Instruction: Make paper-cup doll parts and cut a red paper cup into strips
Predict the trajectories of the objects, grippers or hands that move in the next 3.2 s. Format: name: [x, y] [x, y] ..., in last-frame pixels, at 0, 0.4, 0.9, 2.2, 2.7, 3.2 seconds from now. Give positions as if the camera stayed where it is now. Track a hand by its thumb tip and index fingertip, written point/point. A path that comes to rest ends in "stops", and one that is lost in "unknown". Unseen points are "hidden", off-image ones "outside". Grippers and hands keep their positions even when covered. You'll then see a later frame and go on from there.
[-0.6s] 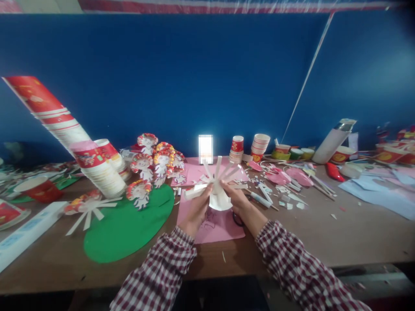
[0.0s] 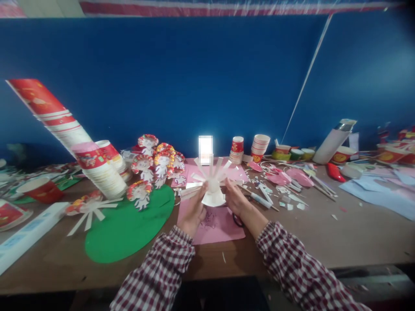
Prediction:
right hand: [223, 179]/[215, 183] [224, 182]/[211, 186] [219, 187]/[211, 183] [218, 184]/[216, 187] [220, 184]/[217, 190] [216, 187]/[213, 187]

